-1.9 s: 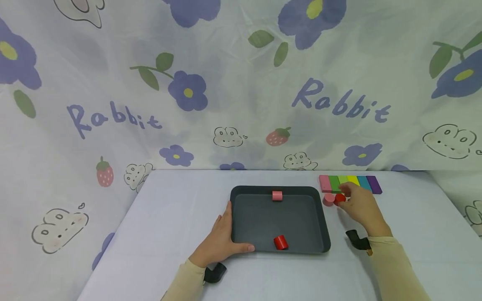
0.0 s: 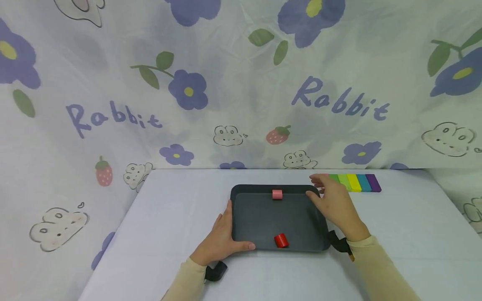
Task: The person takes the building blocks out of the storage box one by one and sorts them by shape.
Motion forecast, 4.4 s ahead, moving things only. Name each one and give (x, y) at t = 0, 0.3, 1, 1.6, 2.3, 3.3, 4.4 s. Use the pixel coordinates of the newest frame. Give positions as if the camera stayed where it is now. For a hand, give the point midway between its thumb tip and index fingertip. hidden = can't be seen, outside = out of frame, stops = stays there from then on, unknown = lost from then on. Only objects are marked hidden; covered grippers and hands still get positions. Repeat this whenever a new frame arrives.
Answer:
pink cylinder block: (277, 194) (277, 194) (277, 194) (277, 194) (277, 194) (274, 196) (290, 189)
right hand: (303, 186) (294, 183) (275, 189) (269, 194) (268, 196) (268, 199) (281, 190)

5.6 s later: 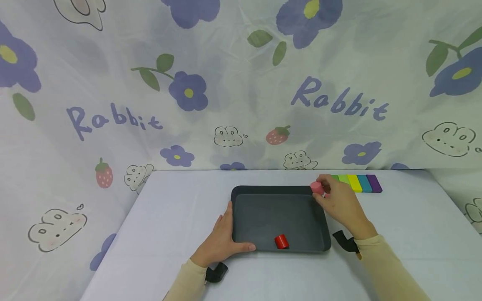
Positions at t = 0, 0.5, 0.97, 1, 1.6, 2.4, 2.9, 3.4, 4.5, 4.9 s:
pink cylinder block: (317, 188) (327, 188) (336, 190) (337, 190) (346, 190) (351, 192) (353, 193) (352, 196) stops
right hand: (310, 189) (320, 189) (327, 189) (328, 189) (338, 190) (343, 193) (345, 194) (345, 197) (344, 198) (343, 195)

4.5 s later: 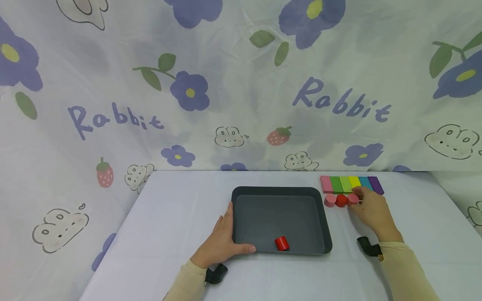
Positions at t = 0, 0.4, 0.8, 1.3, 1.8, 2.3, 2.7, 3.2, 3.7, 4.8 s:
right hand: (346, 200) (344, 196) (337, 193) (321, 195) (303, 206) (287, 218) (278, 226) (272, 235) (271, 242) (273, 244)

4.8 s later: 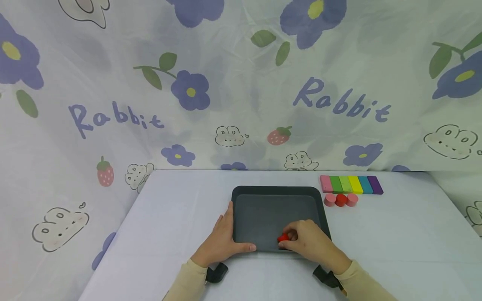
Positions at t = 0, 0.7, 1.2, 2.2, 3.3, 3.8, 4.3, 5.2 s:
red cylinder block: (283, 240) (290, 229) (298, 221) (319, 204) (341, 193) (350, 191) (357, 190) (365, 192)
right hand: (273, 243) (279, 233) (288, 225) (310, 206) (333, 195) (344, 192) (351, 190) (360, 193)

